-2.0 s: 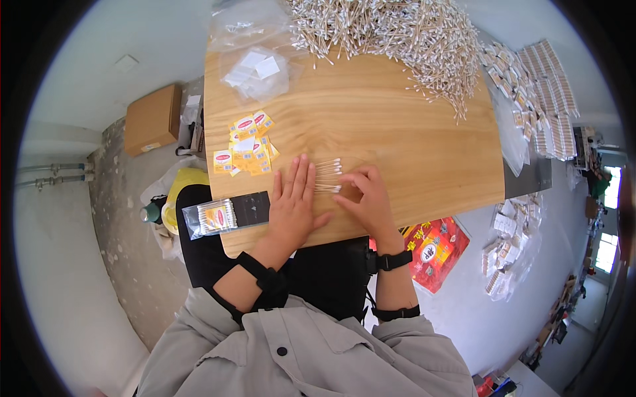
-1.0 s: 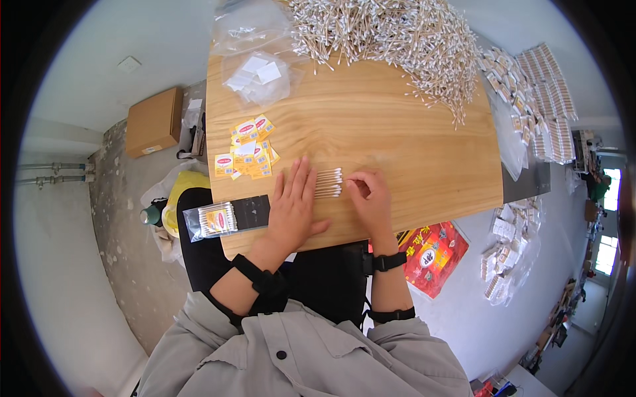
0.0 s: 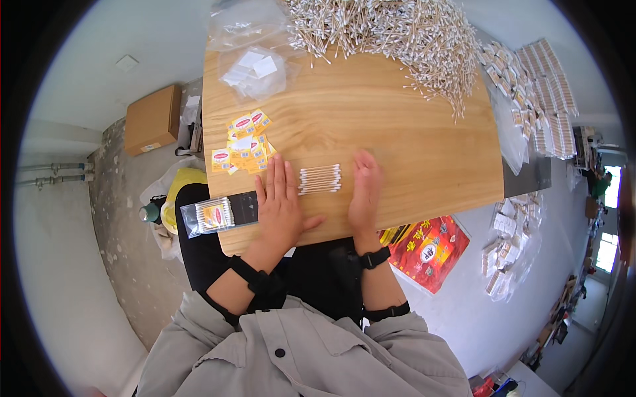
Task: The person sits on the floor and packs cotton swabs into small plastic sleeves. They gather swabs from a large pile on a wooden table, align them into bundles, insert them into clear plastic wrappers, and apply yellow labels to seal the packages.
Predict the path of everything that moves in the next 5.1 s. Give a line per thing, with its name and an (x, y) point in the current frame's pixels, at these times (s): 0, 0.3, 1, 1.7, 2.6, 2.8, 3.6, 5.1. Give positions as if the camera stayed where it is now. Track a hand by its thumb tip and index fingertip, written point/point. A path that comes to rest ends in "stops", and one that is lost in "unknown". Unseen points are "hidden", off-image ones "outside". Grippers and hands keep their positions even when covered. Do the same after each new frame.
left hand: (323, 219)/(288, 161) (324, 214)/(291, 161) (335, 217)/(313, 164) unknown
right hand: (362, 169)/(361, 154) (348, 167)/(344, 148) (356, 164)/(348, 148) (327, 56)/(329, 44) (359, 115)/(363, 109) (349, 118)/(353, 110) (359, 150)/(354, 141) (368, 192)/(371, 191)

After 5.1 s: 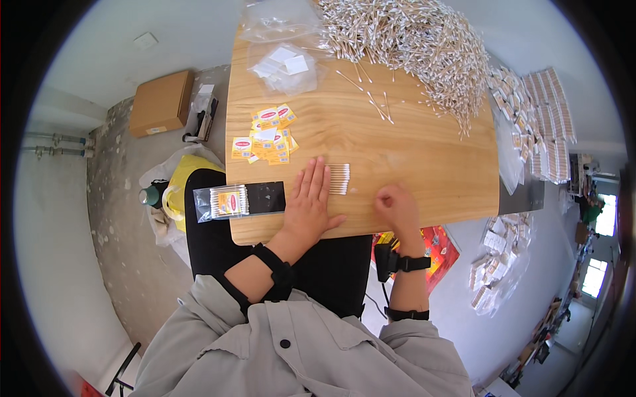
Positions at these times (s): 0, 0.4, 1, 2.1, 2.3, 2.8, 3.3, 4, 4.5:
clear plastic sleeve of swabs with yellow label: (223, 201) (223, 201) (223, 201) (223, 201) (223, 201) (223, 201) (228, 199) (237, 196) (238, 196)
row of cotton swabs: (336, 179) (328, 181) (285, 195) (286, 193) (283, 193) (282, 192) (272, 196) stops
left hand: (343, 217)/(324, 167) (334, 219)/(317, 169) (302, 229)/(274, 183) (306, 227)/(273, 182) (306, 227)/(274, 182) (304, 228)/(277, 184) (210, 194)/(192, 182) (215, 184)/(224, 187) (216, 183)/(225, 187)
right hand: (376, 195)/(379, 195) (350, 162)/(343, 149) (305, 169)/(296, 158) (307, 171)/(314, 152) (300, 169)/(301, 148) (298, 164)/(300, 145) (295, 165)/(295, 147) (292, 163)/(293, 147) (291, 165)/(288, 146)

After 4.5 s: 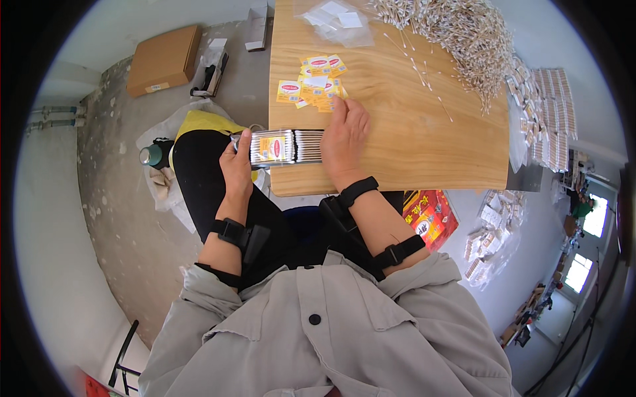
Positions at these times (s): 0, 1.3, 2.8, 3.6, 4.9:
left hand: (245, 132)/(254, 136) (238, 131)/(250, 137) (222, 144)/(224, 140) (390, 158)/(392, 119) (392, 158)/(389, 119)
right hand: (336, 116)/(336, 96) (340, 126)/(338, 112) (355, 121)/(364, 109) (424, 80)/(429, 85) (393, 79)/(397, 75)

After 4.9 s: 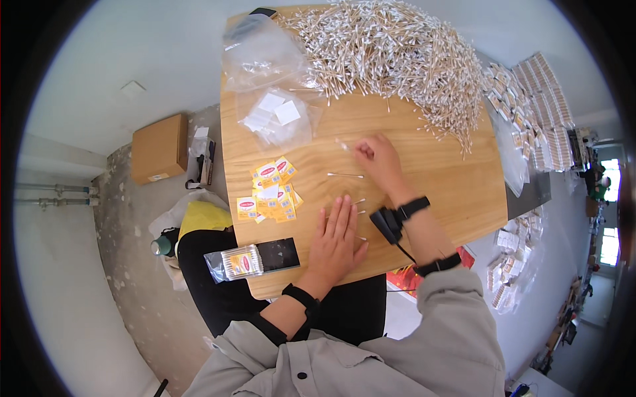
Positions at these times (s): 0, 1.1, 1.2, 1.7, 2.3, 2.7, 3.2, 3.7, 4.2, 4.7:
small bunch of cotton swabs: hidden hidden hidden hidden hidden (396, 148) (393, 154) (350, 188) hidden hidden
right hand: (355, 155)/(358, 149) (350, 181)/(352, 180) (356, 159)/(357, 155) (382, 130)/(385, 130) (418, 131)/(423, 123) (406, 163)/(409, 156) (389, 173)/(391, 166) (366, 186)/(367, 181) (370, 169)/(376, 163) (379, 187)/(377, 181)

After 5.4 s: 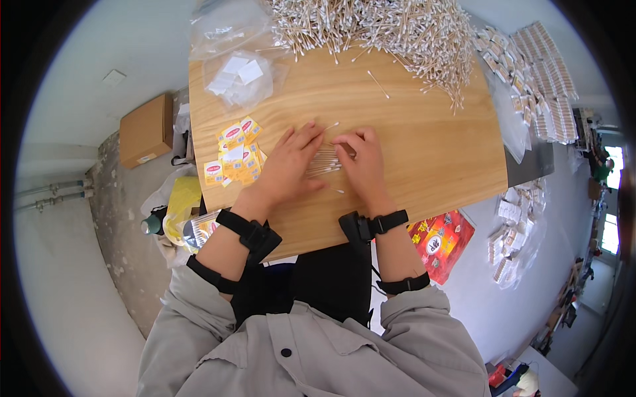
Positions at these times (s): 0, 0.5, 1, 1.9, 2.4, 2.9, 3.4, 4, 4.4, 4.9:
second row of cotton swabs: (324, 159) (328, 163) (324, 162) (317, 164) (319, 165) (324, 166) (305, 187) (267, 209) stops
left hand: (321, 183)/(320, 134) (320, 195)/(319, 143) (325, 192)/(288, 145) (331, 200)/(292, 147) (332, 207)/(302, 150) (340, 204)/(312, 149) (319, 222)/(288, 174) (293, 237)/(250, 198) (293, 241)/(255, 201) (287, 243)/(253, 203)
right hand: (338, 147)/(338, 142) (382, 141)/(373, 129) (382, 149)/(373, 131) (360, 141)/(342, 124) (345, 143)/(348, 130) (348, 124)/(351, 118) (313, 170)/(308, 152) (282, 185)/(284, 163) (276, 183)/(268, 159) (270, 181)/(265, 159)

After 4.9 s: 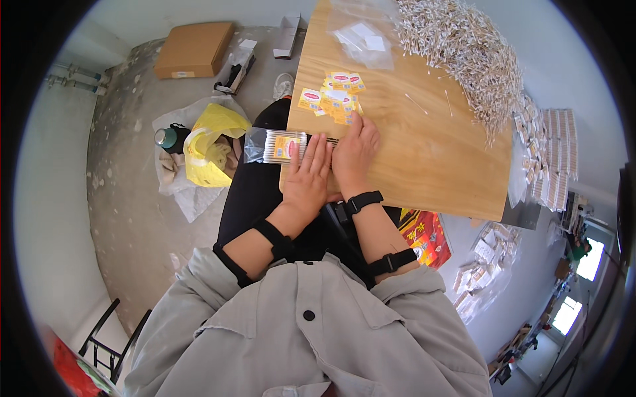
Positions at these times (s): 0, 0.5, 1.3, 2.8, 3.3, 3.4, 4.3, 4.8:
second row of cotton swabs: (332, 152) (321, 152) (320, 152) (317, 151) hidden hidden hidden hidden
left hand: (337, 191)/(328, 143) (264, 129)/(260, 133) (261, 128)/(268, 138) (261, 125)/(272, 135) (270, 133)/(274, 143) (269, 133)/(275, 142) (271, 129)/(273, 147) (238, 137)/(243, 144)
right hand: (348, 132)/(355, 112) (348, 129)/(354, 113) (347, 129)/(353, 112) (345, 136)/(344, 123) (309, 134)/(312, 120) (316, 133)/(315, 120) (313, 126)/(311, 112) (318, 123)/(313, 111)

